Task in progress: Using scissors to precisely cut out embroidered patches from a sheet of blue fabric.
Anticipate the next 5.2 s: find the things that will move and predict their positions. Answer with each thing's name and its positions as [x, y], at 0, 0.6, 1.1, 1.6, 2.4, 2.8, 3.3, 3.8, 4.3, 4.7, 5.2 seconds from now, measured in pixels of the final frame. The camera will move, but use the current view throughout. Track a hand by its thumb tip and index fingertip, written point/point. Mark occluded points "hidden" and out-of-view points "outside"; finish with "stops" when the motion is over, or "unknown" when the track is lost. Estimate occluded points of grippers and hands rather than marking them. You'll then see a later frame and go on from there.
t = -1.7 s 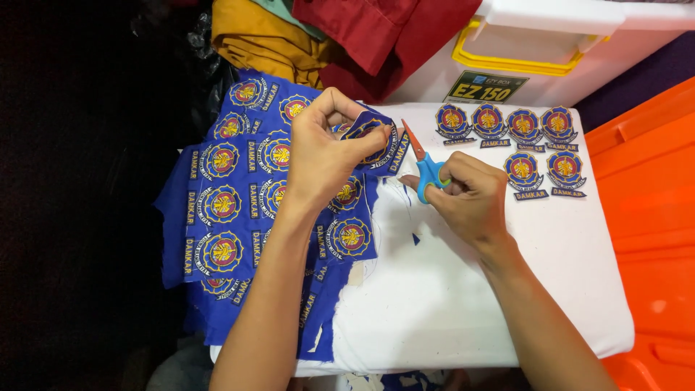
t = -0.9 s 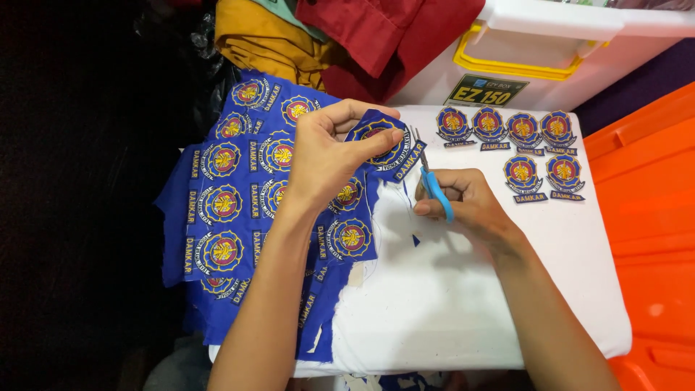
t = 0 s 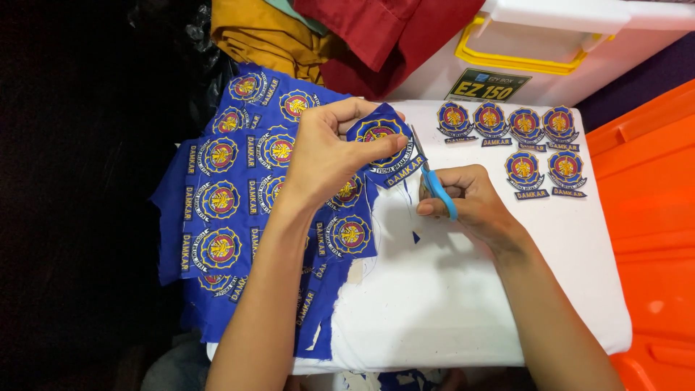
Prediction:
blue-handled scissors: [429, 174] [432, 170] [431, 169] [425, 175] [435, 166] [425, 195] [424, 206] [424, 211] [420, 217] stops
embroidered DAMKAR patch on a blue fabric square: [386, 144] [381, 142] [376, 143] [373, 141] [366, 134] [368, 127] [377, 131] [377, 156] [379, 165] stops
left hand: [406, 140]/[399, 112] [402, 139]/[393, 115] [404, 137]/[395, 109] [402, 134]/[393, 105] [390, 125]/[385, 94] [390, 142]/[380, 82] [375, 169]/[392, 130] [365, 187]/[396, 152] [362, 196]/[400, 163] stops
right hand: [412, 205]/[434, 212] [413, 203]/[433, 208] [413, 202]/[432, 207] [412, 207]/[434, 212] [419, 199]/[438, 208] [424, 237]/[440, 232] [432, 248]/[451, 239] [434, 251]/[455, 240] [431, 256]/[457, 241] [429, 254]/[455, 244] [431, 257]/[450, 248]

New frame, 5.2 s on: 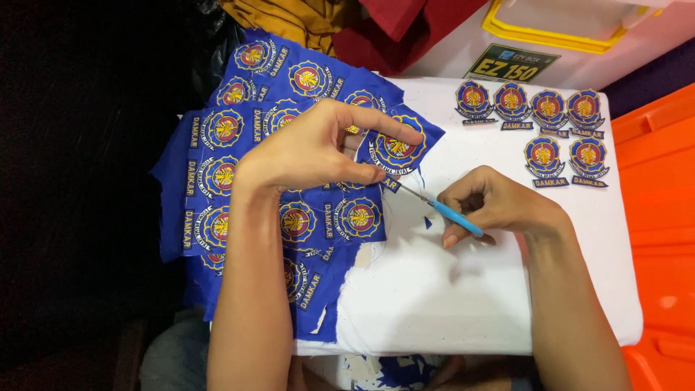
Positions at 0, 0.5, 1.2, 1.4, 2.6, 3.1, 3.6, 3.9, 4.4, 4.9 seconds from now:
blue-handled scissors: [434, 204] [436, 204] [433, 205] [438, 205] [453, 162] [448, 169] [450, 167] [457, 156] stops
embroidered DAMKAR patch on a blue fabric square: [397, 144] [398, 148] [397, 149] [397, 145] [422, 100] [424, 110] [436, 102] [454, 87] stops
left hand: [379, 177]/[419, 143] [375, 176]/[420, 149] [376, 178]/[421, 150] [377, 176]/[419, 145] [437, 107]/[441, 74] [434, 117]/[446, 93] [444, 110]/[427, 77] [440, 105]/[452, 75] stops
right hand: [444, 244]/[465, 236] [447, 245]/[465, 237] [443, 244]/[470, 235] [448, 243]/[469, 238] [444, 206]/[458, 203] [444, 211]/[458, 208] [443, 210]/[464, 206] [446, 201]/[467, 198] stops

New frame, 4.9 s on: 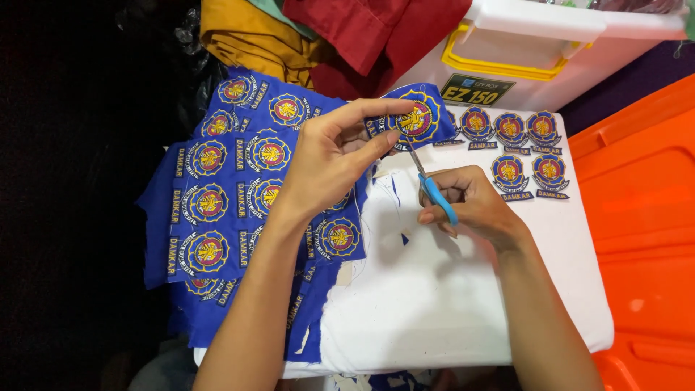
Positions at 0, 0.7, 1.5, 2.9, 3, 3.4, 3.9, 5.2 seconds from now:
blue-handled scissors: [425, 179] [424, 179] [419, 190] [417, 192] [418, 192] [419, 193] [418, 192] [436, 183]
embroidered DAMKAR patch on a blue fabric square: [410, 118] [409, 119] [404, 136] [404, 142] [405, 142] [405, 144] [404, 143] [398, 142]
left hand: [399, 135]/[410, 105] [398, 138]/[409, 108] [393, 146]/[409, 124] [392, 151]/[412, 130] [393, 151]/[413, 131] [392, 152]/[412, 131] [386, 149]/[410, 129] [413, 159]/[401, 99]
right hand: [417, 219]/[436, 216] [416, 219]/[438, 217] [415, 229]/[441, 225] [417, 233]/[438, 227] [419, 234]/[439, 227] [419, 231]/[439, 228] [416, 230]/[446, 226] [450, 219]/[436, 226]

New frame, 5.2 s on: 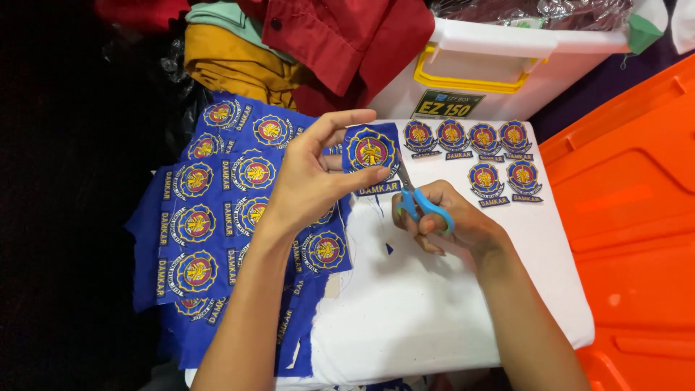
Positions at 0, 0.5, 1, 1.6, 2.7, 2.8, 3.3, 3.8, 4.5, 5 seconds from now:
left hand: [387, 172]/[373, 118] [387, 164]/[375, 126] [388, 162]/[377, 136] [387, 154]/[376, 134] [388, 161]/[375, 126] [388, 161]/[375, 126] [391, 162]/[377, 126] [390, 161]/[377, 124] [389, 166]/[378, 125] [383, 172]/[375, 128]
right hand: [424, 227]/[415, 235] [427, 228]/[415, 238] [422, 224]/[420, 233] [401, 219]/[414, 224] [403, 222]/[418, 225] [402, 220]/[416, 224] [403, 220]/[415, 224] [400, 217]/[416, 221] [398, 221]/[415, 223] [397, 224]/[421, 222]

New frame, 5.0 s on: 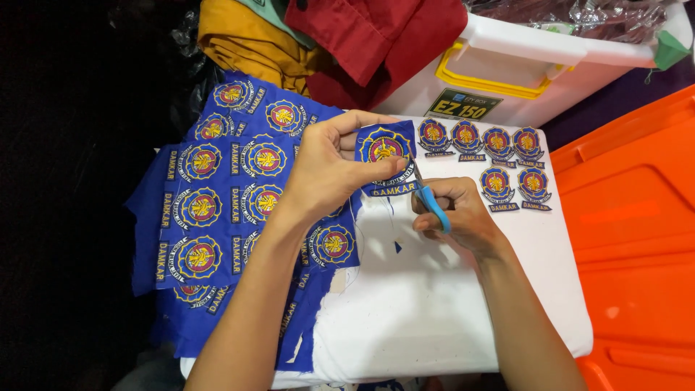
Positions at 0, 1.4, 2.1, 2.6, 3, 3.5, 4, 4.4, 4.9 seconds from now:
embroidered DAMKAR patch on a blue fabric square: [387, 157] [381, 165] [382, 166] [381, 167] [384, 167] [391, 171] [392, 171] stops
left hand: [404, 168]/[398, 122] [396, 178]/[396, 129] [397, 170]/[395, 132] [396, 173]/[396, 133] [399, 171]/[397, 136] [402, 176]/[397, 145] [404, 180]/[399, 139] stops
right hand: [410, 223]/[433, 222] [411, 232]/[430, 227] [410, 233]/[430, 229] [410, 234]/[429, 231] [413, 230]/[430, 231] [423, 232]/[426, 233] [420, 232]/[426, 231] [417, 227]/[426, 229] [428, 228]/[418, 231]

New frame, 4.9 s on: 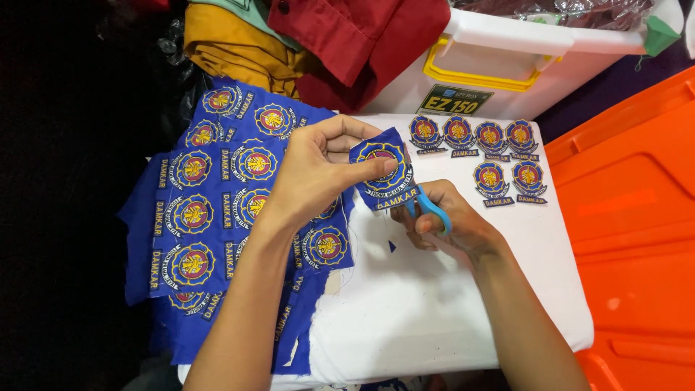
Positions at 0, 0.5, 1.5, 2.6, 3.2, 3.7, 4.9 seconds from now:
embroidered DAMKAR patch on a blue fabric square: [383, 168] [385, 171] [376, 172] [372, 179] [378, 174] [383, 171] [383, 169]
left hand: [392, 168]/[382, 134] [396, 169]/[381, 144] [389, 171]/[379, 136] [381, 178]/[374, 136] [389, 173]/[377, 137] [393, 167]/[377, 133] [395, 160]/[382, 128]
right hand: [417, 227]/[410, 230] [416, 226]/[410, 229] [404, 230]/[412, 227] [392, 232]/[408, 226] [409, 232]/[406, 229] [409, 222]/[402, 228] [395, 216]/[405, 216]

